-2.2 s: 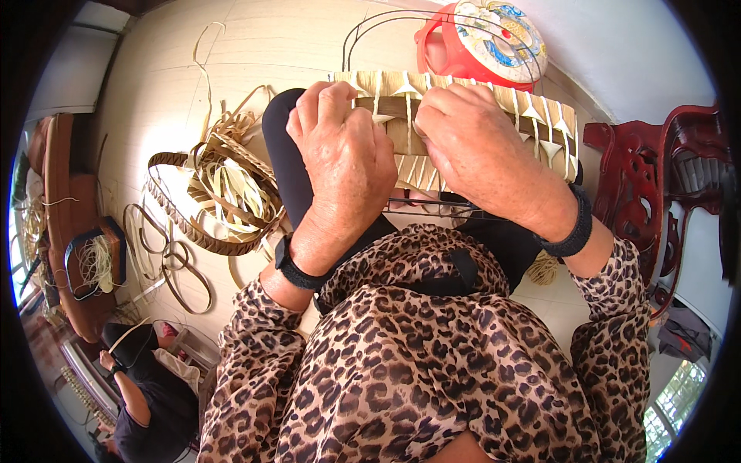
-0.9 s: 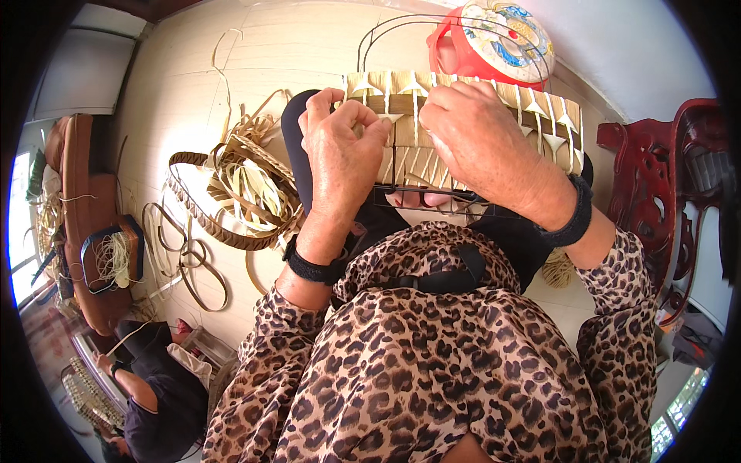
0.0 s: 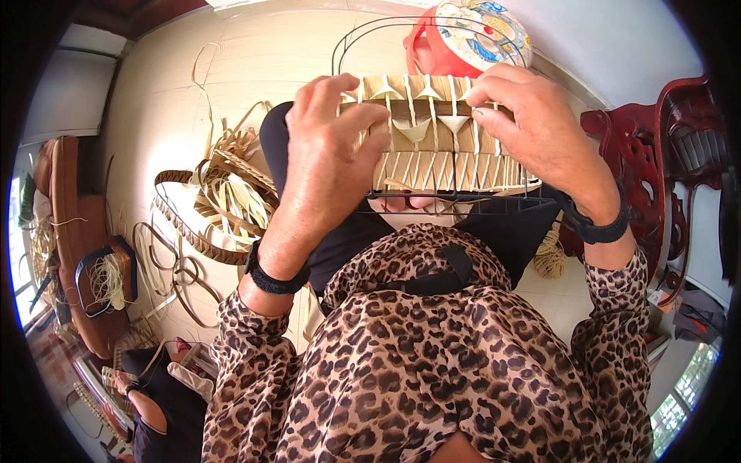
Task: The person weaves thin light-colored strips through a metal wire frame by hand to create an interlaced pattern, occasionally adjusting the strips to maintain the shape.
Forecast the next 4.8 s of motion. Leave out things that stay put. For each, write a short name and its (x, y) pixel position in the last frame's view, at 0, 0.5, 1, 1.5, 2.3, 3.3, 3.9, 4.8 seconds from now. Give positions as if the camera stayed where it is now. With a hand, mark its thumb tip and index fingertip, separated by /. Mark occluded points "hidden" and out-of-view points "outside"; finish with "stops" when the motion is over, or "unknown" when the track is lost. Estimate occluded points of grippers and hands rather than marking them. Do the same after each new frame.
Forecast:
wire basket frame with woven strips: (438, 137) (434, 137) (434, 140) (434, 140) (430, 140) (432, 135) (430, 136) (422, 136)
left hand: (381, 123)/(381, 104) (414, 132)/(407, 121) (419, 134)/(415, 129) (415, 128)/(419, 121) (408, 126)/(411, 104) (407, 95)/(402, 81) (411, 90)/(415, 81) (379, 85)/(379, 70)
right hand: (494, 101)/(490, 93) (483, 96)/(482, 92) (462, 82)/(461, 73) (430, 79)/(426, 73) (427, 74)/(424, 70) (438, 69)/(437, 66) (456, 105)/(455, 96) (454, 104)/(451, 96)

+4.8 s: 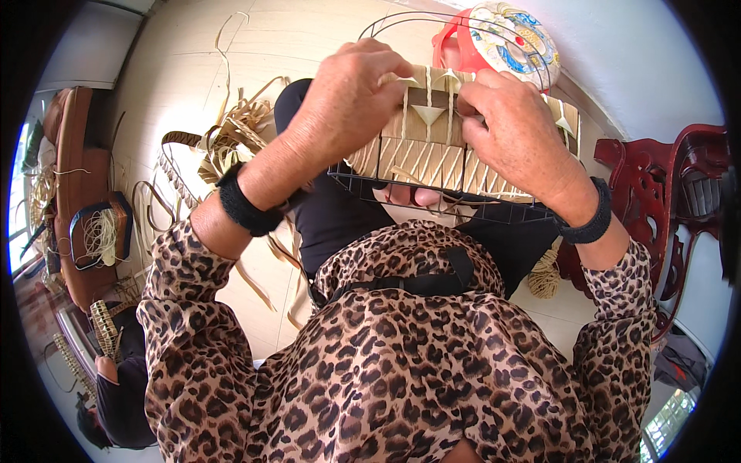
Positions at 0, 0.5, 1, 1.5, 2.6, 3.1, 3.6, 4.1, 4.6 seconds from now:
wire basket frame with woven strips: (446, 133) (457, 134) (455, 139) (448, 140) (462, 131) (456, 133) (455, 136) (457, 131) (455, 127)
left hand: (412, 74)/(414, 59) (453, 64)/(443, 64) (470, 71)/(473, 68) (470, 80)/(474, 71) (459, 120)/(462, 103) (467, 122)/(459, 112) (468, 113)/(461, 110) (470, 104)/(466, 82) (470, 97)/(464, 84)
right hand: (483, 107)/(481, 99) (489, 114)/(490, 109) (490, 122)/(491, 116) (488, 128)/(490, 121) (513, 90)/(508, 80) (496, 85)/(492, 76) (499, 85)/(492, 78) (508, 70)/(500, 67) (511, 119)/(512, 101)

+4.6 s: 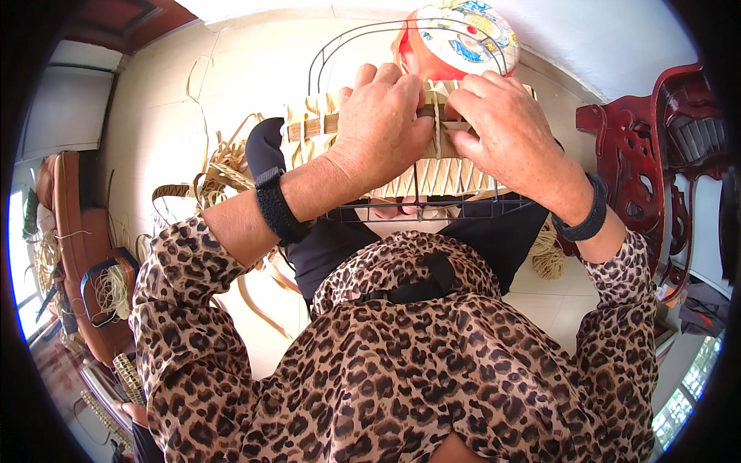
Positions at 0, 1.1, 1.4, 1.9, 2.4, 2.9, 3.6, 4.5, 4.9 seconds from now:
wire basket frame with woven strips: (415, 139) (417, 145) (415, 146) (414, 147) (414, 146) (414, 142) (417, 147) (404, 146) (400, 145)
left hand: (424, 106)/(415, 96) (435, 82)/(435, 80) (437, 81)/(437, 82) (438, 91)/(445, 92) (445, 81)/(446, 84) (426, 109)/(434, 97) (441, 132)/(440, 130) (425, 131)/(428, 123) (423, 123)/(424, 112)
right hand: (465, 118)/(463, 100) (468, 123)/(466, 112) (470, 125)/(468, 120) (466, 126)/(469, 123) (469, 132)/(470, 127) (492, 111)/(485, 99) (471, 97)/(470, 90) (455, 87)/(455, 80) (450, 79)/(449, 73)

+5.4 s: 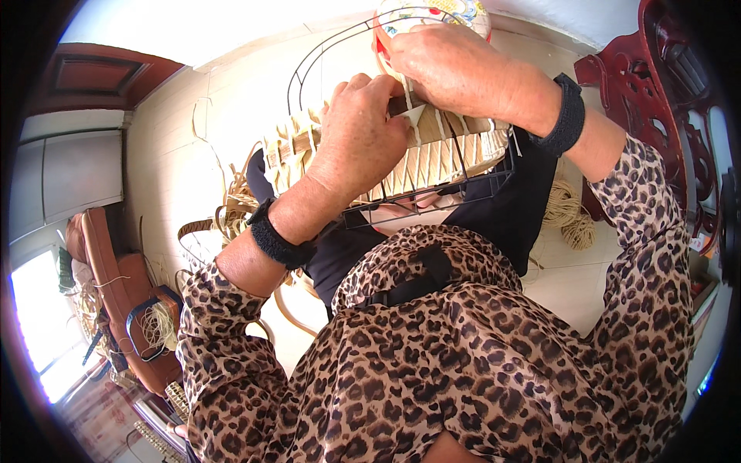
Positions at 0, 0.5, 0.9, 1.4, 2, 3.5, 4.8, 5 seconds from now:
wire basket frame with woven strips: (389, 141) (381, 135) (380, 126) (380, 126) (386, 127) (393, 130) (379, 118) (376, 124)
left hand: (402, 110)/(400, 84) (399, 110)/(393, 86) (397, 97)/(396, 87) (410, 85)/(401, 85) (412, 77)/(410, 62) (406, 79)/(436, 61) (444, 90)/(439, 86) (431, 93)/(440, 78)
right hand: (419, 62)/(414, 53) (434, 48)/(442, 44) (447, 84)/(447, 75) (471, 82)/(464, 77) (461, 93)/(453, 78) (460, 94)/(456, 89) (482, 89)/(462, 64) (475, 90)/(462, 70)

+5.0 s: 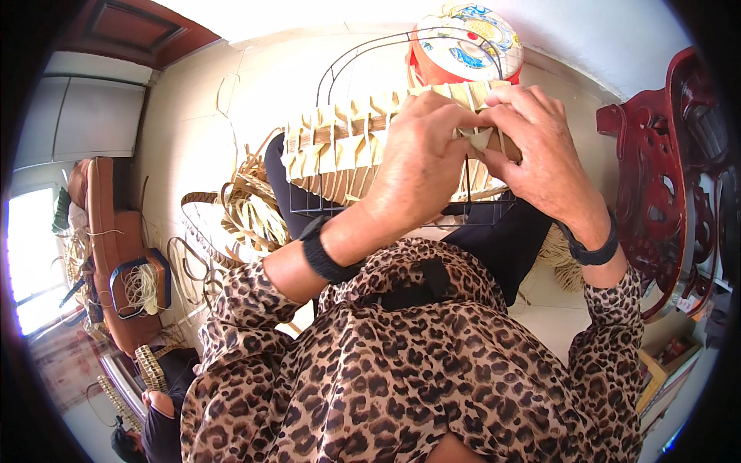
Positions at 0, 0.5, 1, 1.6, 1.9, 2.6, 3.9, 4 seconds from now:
wire basket frame with woven strips: (403, 145) (408, 154) (414, 147) (424, 140) (428, 154) (412, 160) (415, 154) (416, 155)
left hand: (462, 129)/(474, 117) (408, 144)/(400, 94) (402, 138)/(406, 95) (455, 143)/(466, 125) (450, 153)/(458, 138) (444, 148)/(446, 127) (457, 129)/(455, 121) (457, 129)/(456, 122)
right hand: (501, 135)/(495, 115) (485, 131)/(495, 130) (493, 137)/(500, 133) (531, 107)/(524, 99) (489, 107)/(483, 90) (475, 93)/(480, 87) (480, 86)/(482, 87) (480, 86)/(482, 87)

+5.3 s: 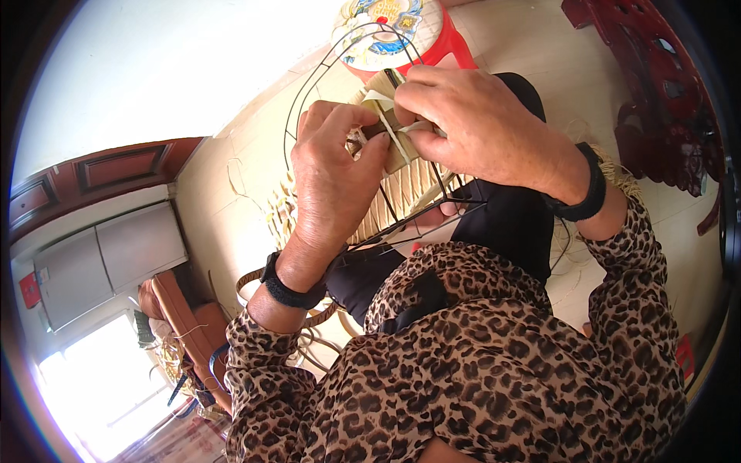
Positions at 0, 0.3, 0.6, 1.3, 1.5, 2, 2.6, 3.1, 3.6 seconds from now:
wire basket frame with woven strips: (373, 164) (371, 165) (369, 167) (369, 159) (369, 159) (386, 155) (389, 153) (415, 171) (425, 182)
left hand: (384, 127)/(379, 112) (387, 126)/(381, 114) (386, 123)/(383, 110) (379, 110)/(384, 82) (378, 107)/(384, 80) (378, 73)/(389, 67) (290, 152)/(291, 133) (334, 153)/(333, 141) (335, 163)/(337, 149)
right hand: (423, 114)/(425, 101) (423, 114)/(425, 105) (451, 127)/(456, 120) (426, 114)/(430, 108) (426, 116)/(426, 106) (471, 196)/(476, 178) (463, 200)/(459, 199) (490, 214)/(482, 215) (475, 245)/(476, 240)

